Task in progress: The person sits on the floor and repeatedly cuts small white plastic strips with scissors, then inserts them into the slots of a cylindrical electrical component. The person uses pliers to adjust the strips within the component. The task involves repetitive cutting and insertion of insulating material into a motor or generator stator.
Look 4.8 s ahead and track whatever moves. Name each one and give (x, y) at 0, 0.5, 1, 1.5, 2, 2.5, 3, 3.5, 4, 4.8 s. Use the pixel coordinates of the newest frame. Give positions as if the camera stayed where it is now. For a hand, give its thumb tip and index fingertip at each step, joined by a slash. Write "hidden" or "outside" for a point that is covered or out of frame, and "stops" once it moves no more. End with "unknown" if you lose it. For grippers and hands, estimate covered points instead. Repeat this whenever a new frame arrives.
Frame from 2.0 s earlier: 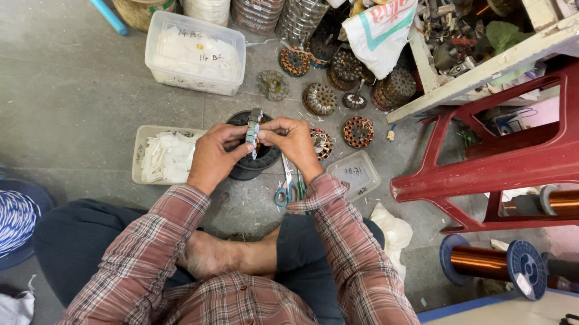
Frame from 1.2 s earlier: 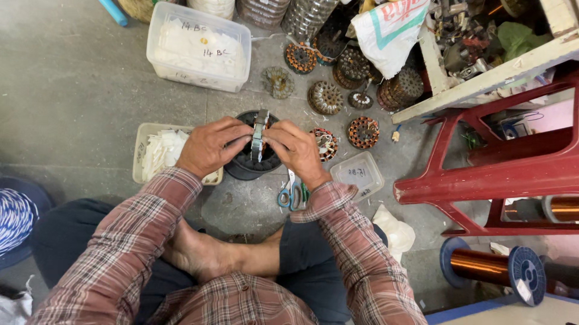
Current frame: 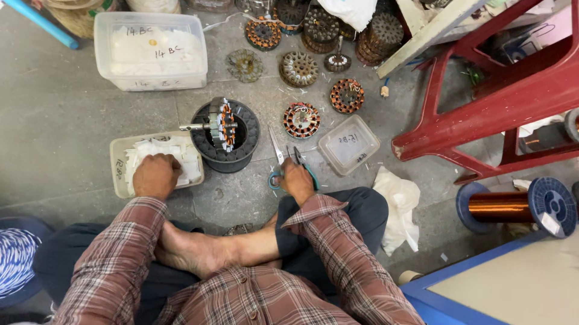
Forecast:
blue-handled scissors: (280, 162) (281, 163) (267, 184) (266, 188) (265, 187) (272, 162) stops
small white plastic strip: hidden (177, 147) (246, 155) (257, 160) (255, 161) (243, 163) (239, 160) (243, 178) (231, 124) (218, 114)
left hand: (180, 172)/(176, 168) (179, 148)/(177, 138) (241, 158)/(242, 150) (253, 163)/(254, 155) (252, 165)/(252, 156) (239, 166)/(240, 159) (231, 161)/(234, 157) (238, 174)/(239, 172) (219, 134)/(216, 125) (219, 130)/(210, 110)
right hand: (275, 181)/(286, 167) (280, 174)/(286, 158) (270, 221)/(268, 178) (267, 229)/(267, 184) (265, 226)/(268, 184) (263, 180)/(273, 148) (265, 161)/(264, 153) (249, 173)/(249, 168) (236, 128)/(236, 121) (225, 106)/(226, 104)

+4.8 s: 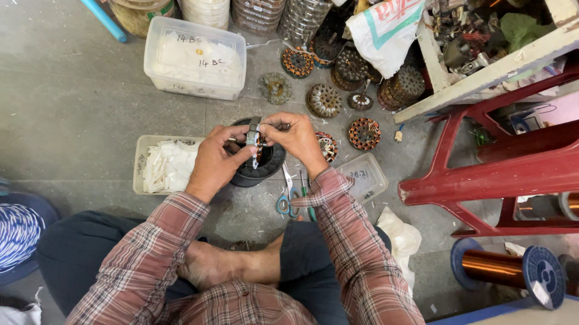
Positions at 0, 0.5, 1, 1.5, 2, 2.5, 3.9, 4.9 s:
blue-handled scissors: (289, 190) (289, 190) (289, 190) (289, 190) (289, 190) (289, 190) (293, 188) (295, 213)
left hand: (254, 151)/(249, 130) (253, 151)/(248, 128) (251, 149)/(247, 125) (249, 150)/(248, 130) (252, 154)/(249, 128) (248, 176)/(264, 116) (198, 180)/(196, 176) (278, 181)/(277, 172)
right hand: (262, 128)/(261, 126) (263, 126)/(265, 120) (259, 129)/(260, 124) (258, 132)/(259, 130) (266, 146)/(266, 132) (281, 206)/(287, 197) (284, 203)/(291, 190) (282, 251)/(291, 202)

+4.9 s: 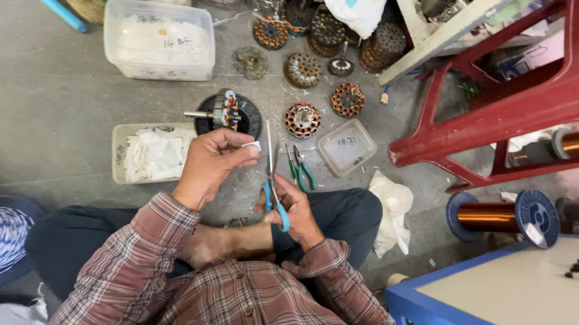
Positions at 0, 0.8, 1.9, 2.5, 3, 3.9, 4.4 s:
blue-handled scissors: (271, 179) (270, 182) (275, 155) stops
small white plastic strip: (252, 145) (261, 150) (249, 153) (254, 154) (243, 159) (227, 112) (229, 111)
left hand: (252, 150)/(251, 140) (260, 155)/(261, 147) (242, 156)/(243, 150) (249, 160)/(250, 154) (240, 159)/(238, 158) (228, 130)/(219, 110) (225, 128)/(217, 104)
right hand: (267, 220)/(273, 172) (261, 221)/(271, 173) (270, 174)/(275, 153) (261, 158)/(262, 154) (248, 168)/(245, 154) (235, 109)/(235, 107) (241, 107)/(241, 97)

